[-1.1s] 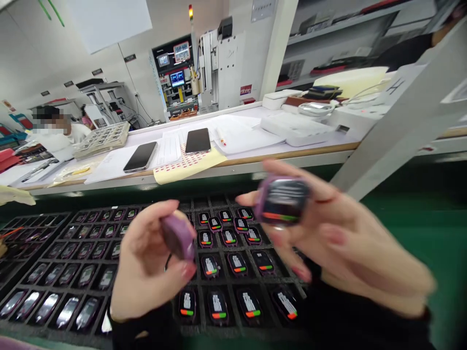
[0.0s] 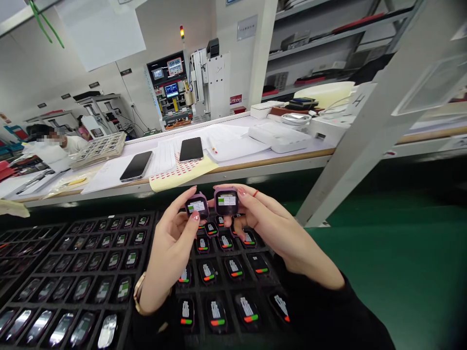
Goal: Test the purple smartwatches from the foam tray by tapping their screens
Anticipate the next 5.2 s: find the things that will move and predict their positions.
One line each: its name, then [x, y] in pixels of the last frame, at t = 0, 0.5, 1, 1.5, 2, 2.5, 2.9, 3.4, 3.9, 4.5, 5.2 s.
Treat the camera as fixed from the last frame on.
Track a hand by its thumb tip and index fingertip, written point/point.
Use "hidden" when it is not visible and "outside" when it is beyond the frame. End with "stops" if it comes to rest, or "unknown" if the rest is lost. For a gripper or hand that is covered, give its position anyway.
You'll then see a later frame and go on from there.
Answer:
purple smartwatch: [197, 206] [196, 206] [196, 206] [195, 206] [195, 205] [193, 204] [192, 204] [189, 205] [185, 205] [199, 212] [214, 219]
purple smartwatch: [226, 201] [225, 203] [224, 205] [222, 205] [222, 204] [223, 200] [224, 200] [223, 203] [218, 255] stops
clear screen protector film: hidden hidden hidden hidden hidden hidden hidden hidden hidden [199, 210] [229, 214]
left hand: [203, 212]/[197, 188] [203, 215]/[196, 189] [204, 216]/[196, 190] [206, 217]/[194, 187] [206, 216]/[194, 188] [204, 213]/[191, 187] [203, 213]/[191, 187] [204, 214]/[187, 186] [198, 217]/[180, 185] [213, 233]/[196, 194] [220, 236]/[213, 199]
right hand: [232, 187]/[213, 189] [228, 190]/[210, 190] [228, 191]/[210, 192] [226, 194]/[208, 189] [226, 194]/[209, 190] [228, 190]/[212, 186] [227, 191]/[212, 186] [219, 210]/[215, 186] [222, 268]/[212, 244] [213, 222]/[205, 221] [235, 209]/[234, 218]

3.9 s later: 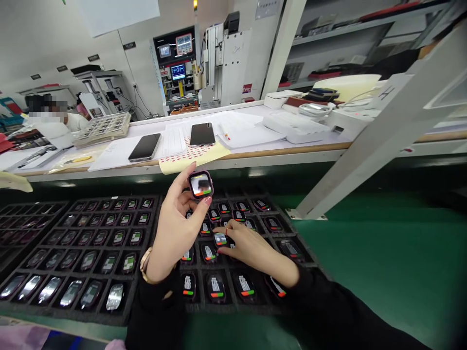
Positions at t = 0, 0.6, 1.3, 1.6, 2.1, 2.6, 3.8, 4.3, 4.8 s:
purple smartwatch: [201, 184] [221, 188] [249, 195] [206, 181] [185, 180] [185, 180] [245, 194] stops
clear screen protector film: hidden [214, 190] [249, 194] [269, 172] [285, 173] [275, 175] [239, 196] stops
left hand: [215, 196]/[196, 165] [230, 211]/[211, 175] [233, 216]/[229, 180] [209, 194]/[192, 162] [197, 191]/[177, 161] [197, 191]/[177, 161] [242, 210]/[231, 176] [245, 211]/[235, 179] [241, 214]/[234, 178]
right hand: [223, 249]/[214, 228] [230, 202]/[225, 199] [255, 189]/[254, 197] [309, 165]/[310, 171] [282, 175]/[321, 138] [281, 169]/[290, 164] [244, 191]/[247, 195] [247, 188]/[250, 192] [246, 188]/[246, 191]

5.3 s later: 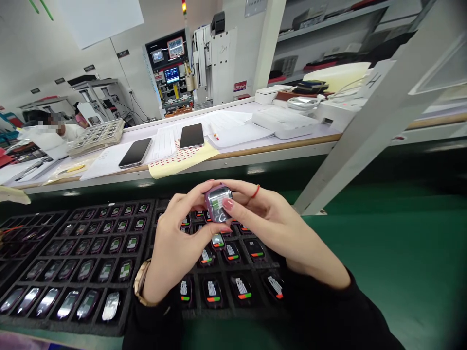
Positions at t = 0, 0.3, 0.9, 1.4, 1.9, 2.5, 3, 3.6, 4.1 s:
purple smartwatch: hidden hidden hidden hidden [181, 198] [195, 238] stops
purple smartwatch: [217, 240] [217, 240] [217, 240] [217, 240] [217, 240] [217, 240] [217, 237] [220, 194] [212, 196]
clear screen protector film: [220, 203] [221, 204] [220, 204] [220, 205] [177, 197] hidden hidden hidden hidden
left hand: [229, 224]/[215, 181] [224, 223]/[211, 180] [223, 221]/[213, 179] [222, 220]/[213, 179] [184, 206]/[173, 188] [197, 246]/[191, 222] [222, 245]/[217, 228] [224, 210]/[218, 176] [211, 210]/[209, 176]
right hand: [220, 199]/[206, 186] [223, 220]/[207, 185] [221, 210]/[206, 187] [221, 207]/[204, 186] [274, 179]/[259, 158] [311, 178]/[281, 166] [301, 181]/[278, 171] [227, 191]/[205, 189] [216, 193]/[198, 193]

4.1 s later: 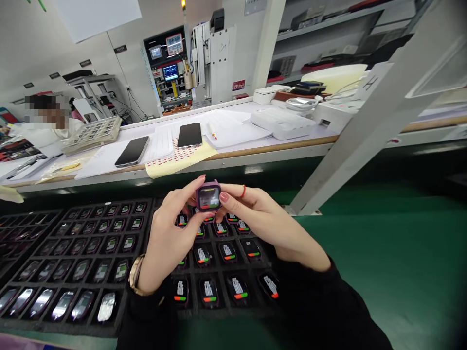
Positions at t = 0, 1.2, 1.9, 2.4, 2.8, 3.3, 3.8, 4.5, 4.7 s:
purple smartwatch: [209, 197] [209, 194] [210, 198] [213, 197] [213, 196] [190, 187] [190, 187] [179, 184] [165, 183]
clear screen protector film: [209, 197] [208, 193] [241, 194] [226, 196] [216, 197] [205, 198] [205, 199] [198, 198] [197, 203]
left hand: [208, 211]/[206, 177] [217, 213]/[202, 181] [213, 213]/[209, 184] [210, 209]/[209, 180] [211, 208]/[208, 179] [197, 200]/[182, 169] [196, 200]/[183, 170] [188, 196]/[172, 167] [178, 192]/[158, 166]
right hand: [213, 195]/[195, 194] [219, 203]/[212, 205] [239, 181]/[241, 189] [211, 199]/[209, 188] [213, 199]/[207, 188] [210, 198]/[198, 184] [211, 200]/[196, 183] [210, 200]/[195, 188] [208, 203]/[193, 197]

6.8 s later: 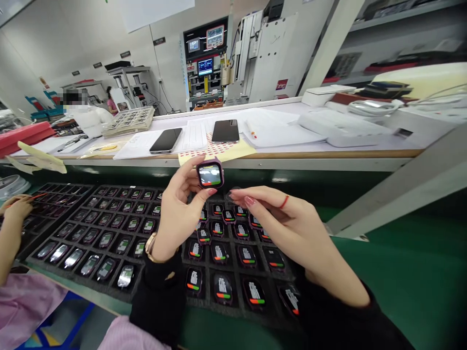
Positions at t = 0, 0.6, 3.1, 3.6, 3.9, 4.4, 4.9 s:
purple smartwatch: [210, 174] [219, 176] outside [282, 182] [260, 187] [254, 189] [236, 182]
clear screen protector film: [233, 194] [237, 195] hidden hidden hidden hidden [287, 178]
left hand: [220, 187]/[205, 157] [220, 190]/[216, 161] [238, 189]/[236, 169] [266, 205]/[257, 162] [258, 205]/[260, 166] [252, 203]/[250, 166] [245, 199]/[234, 163]

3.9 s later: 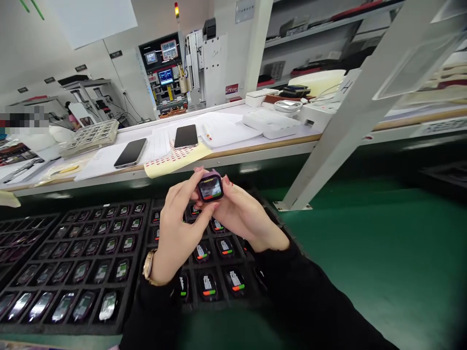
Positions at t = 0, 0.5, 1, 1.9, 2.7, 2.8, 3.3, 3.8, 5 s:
purple smartwatch: [210, 188] [205, 191] [192, 187] [195, 188] [202, 189] [202, 189] [202, 188] [197, 187] [204, 190]
clear screen protector film: hidden hidden [229, 176] [221, 181] [220, 186] [218, 186] [213, 189] [199, 187] [204, 191]
left hand: [214, 203]/[205, 170] [210, 202]/[198, 171] [203, 200]/[186, 170] [204, 200]/[195, 176] [210, 202]/[200, 176] [211, 202]/[200, 176] [210, 202]/[199, 177] [208, 199]/[194, 176] [207, 202]/[203, 178]
right hand: [221, 176]/[198, 182] [216, 183]/[198, 189] [232, 173]/[237, 151] [225, 177]/[227, 163] [224, 178]/[224, 175] [222, 179]/[226, 178] [210, 193]/[224, 191] [202, 195]/[209, 194] [209, 192]/[214, 193]

